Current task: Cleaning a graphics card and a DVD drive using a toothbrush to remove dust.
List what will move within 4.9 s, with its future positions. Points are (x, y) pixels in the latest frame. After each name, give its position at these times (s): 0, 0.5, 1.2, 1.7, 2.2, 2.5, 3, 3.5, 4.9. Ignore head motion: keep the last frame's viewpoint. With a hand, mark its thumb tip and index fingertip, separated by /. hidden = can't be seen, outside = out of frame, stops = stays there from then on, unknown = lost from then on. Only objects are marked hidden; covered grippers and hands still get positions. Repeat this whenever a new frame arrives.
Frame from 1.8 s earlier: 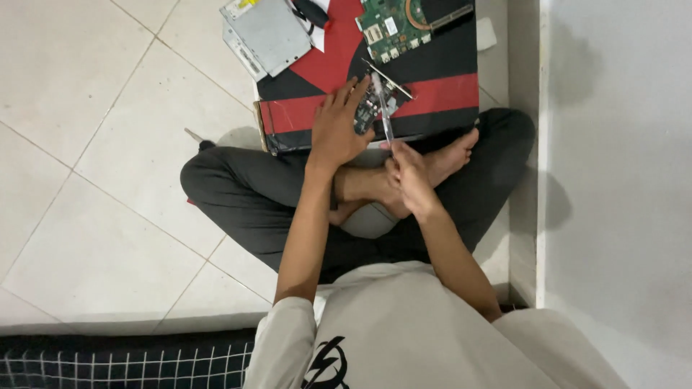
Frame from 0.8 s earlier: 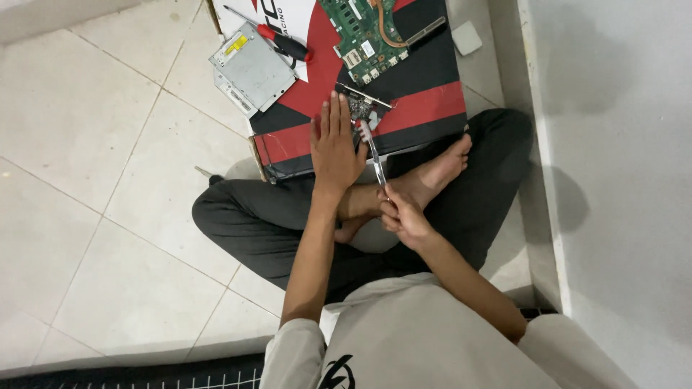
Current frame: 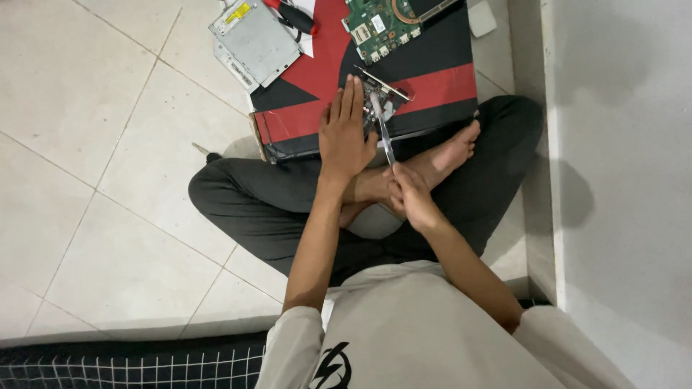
clear toothbrush with red and white bristles: (386, 139) (386, 148) (382, 144) (382, 138) (393, 144) (404, 146) (406, 139) stops
right hand: (399, 166)/(385, 174) (399, 174)/(388, 183) (397, 166)/(382, 179) (392, 159)/(382, 169) (399, 154)/(398, 146) (418, 158)/(416, 148) (421, 151)/(421, 141) stops

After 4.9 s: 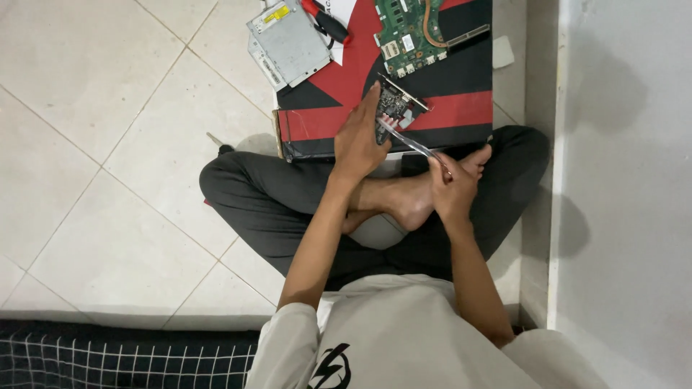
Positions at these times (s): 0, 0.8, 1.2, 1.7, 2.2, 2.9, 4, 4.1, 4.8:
clear toothbrush with red and white bristles: (419, 148) (426, 153) (419, 146) (424, 148) (422, 150) (406, 137) (396, 143) (398, 163) (443, 142)
small black graphics card: (393, 110) (394, 109) (396, 108) (388, 112) (384, 111) (389, 107) (378, 111) (378, 112) (368, 87)
left hand: (386, 140)/(377, 86) (387, 139)/(380, 84) (389, 143)/(381, 88) (386, 138)/(373, 88) (386, 138)/(366, 87) (387, 139)/(370, 84) (378, 148)/(353, 108) (379, 150)/(353, 111) (374, 117)/(339, 92)
right hand: (431, 161)/(435, 154) (440, 168)/(445, 163) (433, 162)/(439, 158) (440, 163)/(445, 160) (437, 168)/(441, 164) (410, 146)/(415, 142) (410, 163)/(404, 162) (410, 178)/(405, 173) (454, 161)/(445, 160)

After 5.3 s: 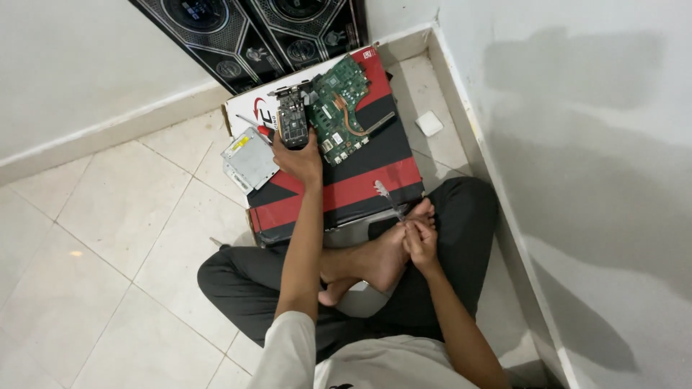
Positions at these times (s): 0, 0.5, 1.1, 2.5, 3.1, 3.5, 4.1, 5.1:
clear toothbrush with red and white bristles: (396, 209) (398, 212) (414, 212) (364, 257) (371, 254) (375, 257) (376, 238) (317, 333)
small black graphics card: (292, 117) (294, 139) (294, 139) (294, 139) (294, 139) (294, 139) (294, 139) hidden
slim silver DVD drive: (250, 160) (250, 160) (234, 191) (314, 259) (302, 254) (299, 250) (289, 245) (280, 249)
left hand: (313, 131)/(278, 130) (282, 156)/(236, 156) (231, 198)/(223, 205) (294, 257)/(284, 241) (278, 257)/(260, 245) (276, 254)/(258, 239) (254, 246)/(237, 239) (261, 276)/(294, 239)
right hand: (407, 225)/(400, 226) (410, 225)/(405, 233) (423, 227)/(414, 231) (340, 291)/(347, 241) (345, 271)/(357, 279) (356, 279)/(359, 280) (358, 261)/(370, 273) (331, 306)/(312, 303)

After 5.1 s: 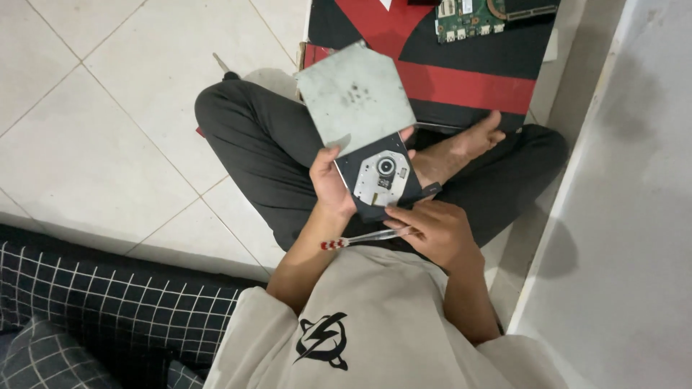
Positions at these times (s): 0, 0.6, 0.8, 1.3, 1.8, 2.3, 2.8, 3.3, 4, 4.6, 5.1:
clear toothbrush with red and white bristles: (376, 236) (462, 185) (479, 182) (503, 147) (535, 136) (520, 140) (518, 141) (518, 140) (449, 191) (459, 176) (484, 222)
slim silver DVD drive: (363, 124) (342, 125) (354, 126) (352, 128) (352, 127) (358, 125) (360, 126) (353, 124) (352, 126) (364, 137) (361, 137)
left hand: (330, 149)/(384, 118) (332, 185)/(369, 150) (329, 185)/(346, 169) (324, 184)/(332, 181) (324, 184)/(335, 175) (330, 182)/(336, 179) (332, 183)/(339, 177) (326, 176)/(324, 177) (325, 179)/(323, 178) (368, 185)/(365, 153) (361, 191)/(369, 157)
right hand: (398, 212)/(382, 203) (473, 196)/(476, 190) (490, 198)/(495, 193) (491, 176)/(505, 152) (470, 149)/(505, 155) (454, 148)/(491, 157) (462, 138)/(495, 156) (466, 140)/(496, 157) (465, 197)/(459, 191) (474, 205)/(473, 208) (534, 236)/(523, 224)

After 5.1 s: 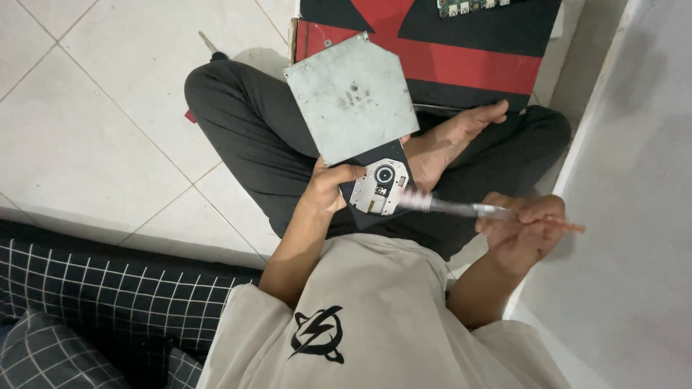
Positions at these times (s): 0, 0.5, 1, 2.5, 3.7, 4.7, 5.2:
clear toothbrush with red and white bristles: (487, 212) (461, 177) (481, 171) (472, 196) (505, 197) (496, 176) (466, 168)
slim silver DVD drive: (358, 120) (382, 133) (385, 138) (371, 123) (359, 125) (405, 152) (404, 150)
left hand: (357, 177)/(366, 141) (381, 192)/(377, 156) (374, 202)/(377, 160) (339, 152)/(398, 132) (292, 140)/(337, 119) (349, 140)/(400, 125) (352, 130)/(409, 127)
right hand: (538, 228)/(527, 215) (507, 168)/(488, 175) (526, 158)/(511, 166) (493, 171)/(481, 190) (575, 188)/(516, 177) (545, 161)/(523, 174) (508, 153)/(489, 159)

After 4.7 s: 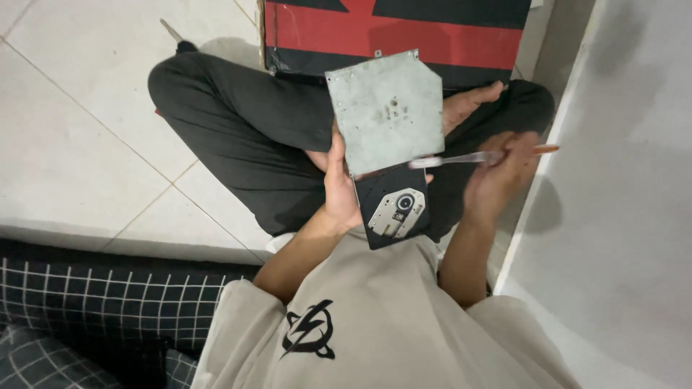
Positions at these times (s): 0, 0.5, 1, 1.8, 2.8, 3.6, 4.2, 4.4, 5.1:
clear toothbrush with red and white bristles: (484, 157) (454, 150) (484, 138) (430, 184) (476, 217) (494, 168) (437, 161) (424, 149) (454, 147)
slim silver DVD drive: (388, 138) (386, 136) (383, 128) (339, 103) (375, 129) (323, 115) (325, 102) (307, 124) (370, 122)
left hand: (328, 130)/(381, 110) (330, 119)/(391, 112) (325, 120)/(382, 107) (318, 124)/(348, 124) (359, 160)/(421, 127) (304, 153)/(320, 142) (296, 138)/(317, 131) (304, 141)/(337, 140) (342, 139)/(350, 147)
right hand: (534, 138)/(512, 153) (496, 132)/(477, 139) (524, 118)/(523, 137) (441, 157)/(429, 161) (482, 200)/(467, 196) (537, 147)/(501, 154) (485, 145)/(470, 150) (474, 142)/(481, 113) (487, 133)/(481, 145)

